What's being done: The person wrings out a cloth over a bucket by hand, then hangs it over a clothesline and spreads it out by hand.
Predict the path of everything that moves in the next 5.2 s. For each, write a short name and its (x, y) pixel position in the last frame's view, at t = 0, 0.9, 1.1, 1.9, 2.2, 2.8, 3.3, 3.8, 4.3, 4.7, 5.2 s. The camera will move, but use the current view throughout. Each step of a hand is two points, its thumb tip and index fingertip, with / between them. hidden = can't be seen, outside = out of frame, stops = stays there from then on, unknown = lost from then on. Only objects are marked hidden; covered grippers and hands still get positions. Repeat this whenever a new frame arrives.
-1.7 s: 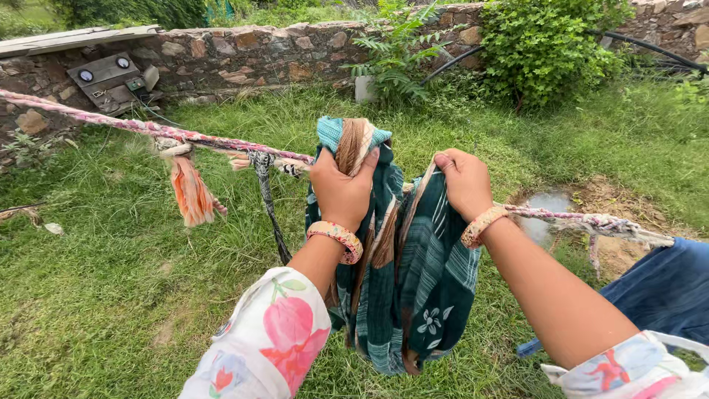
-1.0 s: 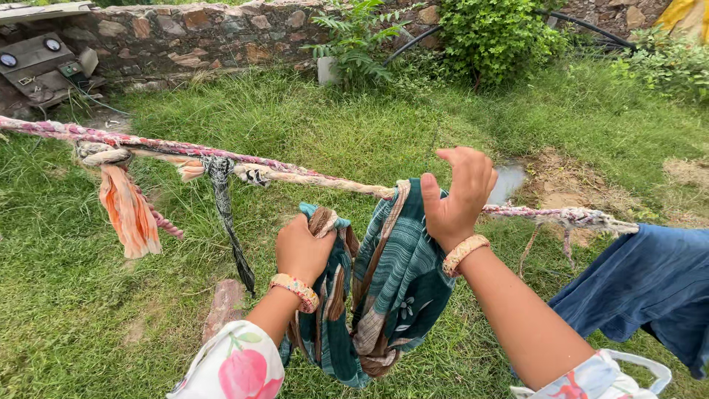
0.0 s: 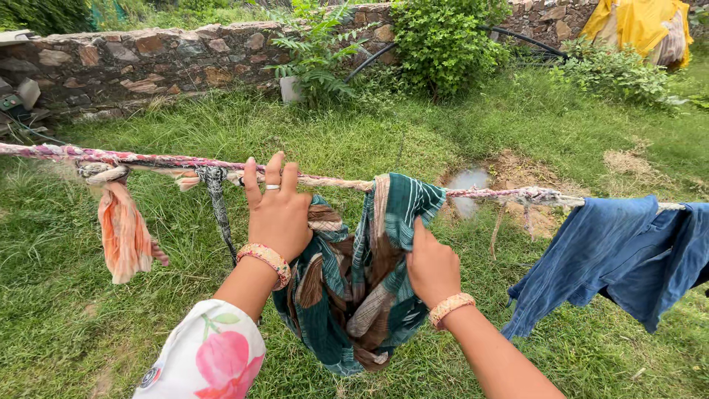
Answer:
teal and brown patchwork sheet: (360, 277) (399, 238) (391, 252) (380, 276) (400, 255) (345, 283) (346, 289) (336, 259) (308, 299) (329, 305) (335, 297)
left hand: (301, 212)/(304, 209) (297, 197)/(301, 195) (294, 207)/(298, 205) (291, 216)/(290, 217) (293, 230)/(294, 227) (290, 232)/(288, 231) (291, 217)/(283, 225) (234, 256)/(235, 233) (208, 299)/(208, 275) (234, 340)/(233, 326) (283, 345)/(278, 347)
right hand: (409, 252)/(423, 216) (453, 94)/(453, 102) (427, 130)/(425, 131) (438, 222)/(449, 199) (450, 109)/(443, 112) (379, 179)/(374, 189) (348, 162)/(352, 168) (274, 44)/(278, 63) (194, 152)/(205, 150) (223, 215)/(215, 188) (310, 301)/(298, 264)

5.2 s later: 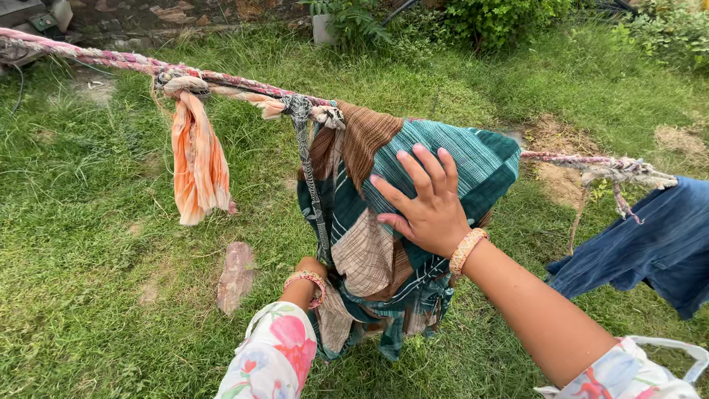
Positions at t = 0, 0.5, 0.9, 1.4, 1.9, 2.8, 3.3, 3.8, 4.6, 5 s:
teal and brown patchwork sheet: (382, 227) (385, 215) (391, 200) (409, 205) (384, 212) (220, 204) (98, 180) outside outside outside
left hand: (322, 269)/(316, 271) (331, 283)/(325, 281) (328, 272)/(321, 278) (416, 198)/(383, 188) (325, 29)/(323, 39) outside outside outside unknown
right hand: (378, 218)/(374, 181) (462, 196)/(481, 181) (477, 39)/(479, 55) (403, 35)/(401, 42) (365, 16)/(366, 1) outside outside outside outside unknown

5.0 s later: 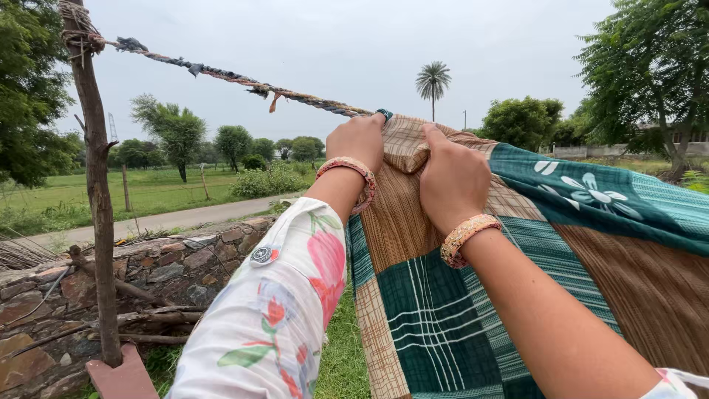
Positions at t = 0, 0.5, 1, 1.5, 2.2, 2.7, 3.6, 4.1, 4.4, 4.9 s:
teal and brown patchwork sheet: (498, 266) (434, 224) (378, 185) (348, 167) (288, 160) (285, 146) (284, 151) (267, 158) (255, 158) (243, 151)
left hand: (367, 130)/(377, 128) (309, 112)/(317, 112) (280, 87)/(289, 85) (253, 78)/(267, 78) (212, 74)/(225, 71) (207, 66)/(220, 63) (214, 90)/(224, 90) (213, 133)/(216, 126) (207, 143)/(209, 130) (213, 152)/(214, 139)
right hand: (439, 155)/(428, 125) (355, 114)/(342, 106) (331, 92)/(320, 87) (294, 86)/(291, 83) (250, 82)/(250, 80) (240, 74)/(240, 72) (202, 118)/(209, 113) (204, 145)/(213, 142) (212, 141)/(215, 131) (212, 147)/(219, 133)

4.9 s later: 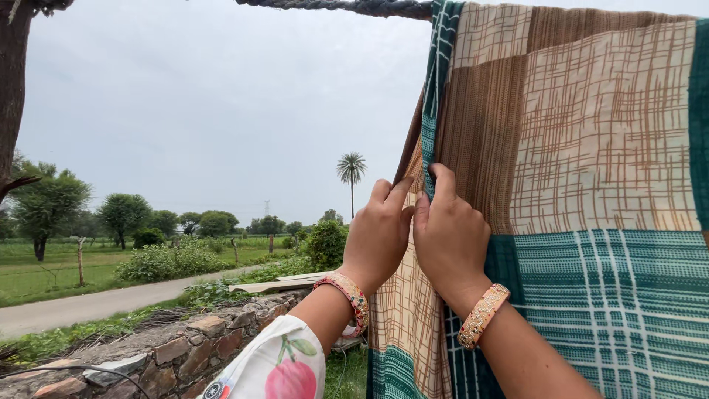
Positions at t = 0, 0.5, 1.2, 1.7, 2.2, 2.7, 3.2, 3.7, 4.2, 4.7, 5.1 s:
teal and brown patchwork sheet: (548, 205) (543, 218) (503, 284) (460, 359) (445, 321) (421, 266) (401, 193) (378, 173) (366, 159) (384, 150) (374, 138)
left hand: (402, 207)/(410, 179) (397, 218)/(407, 182) (385, 226)/(388, 189) (373, 236)/(375, 196) (364, 216)/(363, 209) (327, 152)/(327, 138) (283, 133)/(283, 107) (295, 141)/(292, 103) (289, 113)/(290, 77) (241, 116)/(251, 83) (255, 109)/(249, 85)
right hand: (421, 195)/(439, 168) (418, 201)/(443, 170) (404, 210)/(425, 172) (407, 222)/(424, 190) (345, 195)/(362, 170) (346, 130)/(360, 102) (323, 98)/(344, 71) (333, 114)/(342, 85) (318, 80)/(325, 57) (287, 60)/(296, 28) (279, 76)/(290, 31)

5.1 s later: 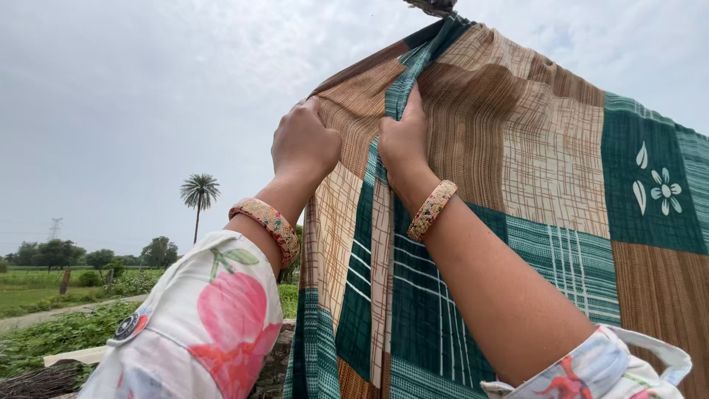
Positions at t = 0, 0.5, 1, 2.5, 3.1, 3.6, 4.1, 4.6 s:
teal and brown patchwork sheet: (504, 222) (489, 227) (472, 243) (462, 242) (479, 250) (480, 260) (478, 277) (473, 268)
left hand: (321, 136)/(311, 101) (337, 145)/(368, 103) (310, 146)/(325, 111) (352, 199)/(334, 175) (322, 118)/(328, 63) (318, 135)/(324, 98) (349, 150)/(353, 130) (382, 145)/(382, 131)
right hand: (382, 114)/(409, 70) (390, 131)/(405, 92) (388, 130)/(389, 94) (376, 146)/(390, 114) (374, 177)/(372, 150) (353, 151)/(359, 162) (390, 115)/(405, 121) (385, 95)/(386, 104)

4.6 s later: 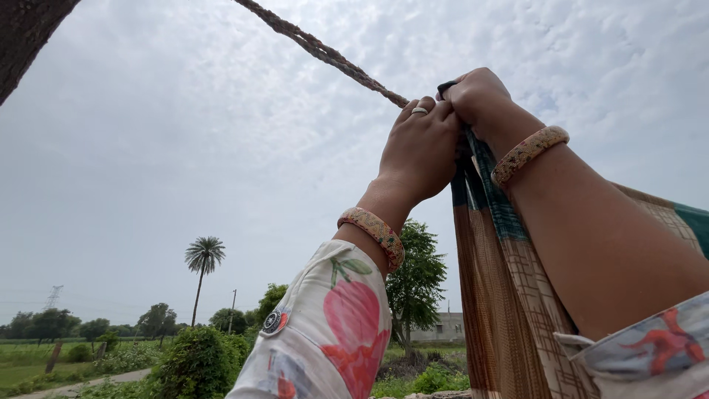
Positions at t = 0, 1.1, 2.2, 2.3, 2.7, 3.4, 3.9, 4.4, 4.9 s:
teal and brown patchwork sheet: (532, 272) (513, 222) (547, 254) (558, 261) (520, 244) (531, 261) (537, 268) (574, 313) (577, 339)
left hand: (449, 142)/(448, 130) (370, 103)/(368, 67) (331, 128)/(351, 80) (331, 132)/(360, 85) (348, 147)/(365, 101) (335, 152)/(357, 130) (358, 174)/(361, 161) (369, 233)/(387, 174) (416, 265)/(422, 254)
right hand: (447, 99)/(446, 107) (432, 49)/(441, 66) (413, 87)/(393, 77) (411, 85)/(392, 79) (379, 106)/(397, 89) (376, 124)/(388, 103) (362, 174)/(373, 154) (410, 267)/(396, 254) (559, 333)/(545, 318)

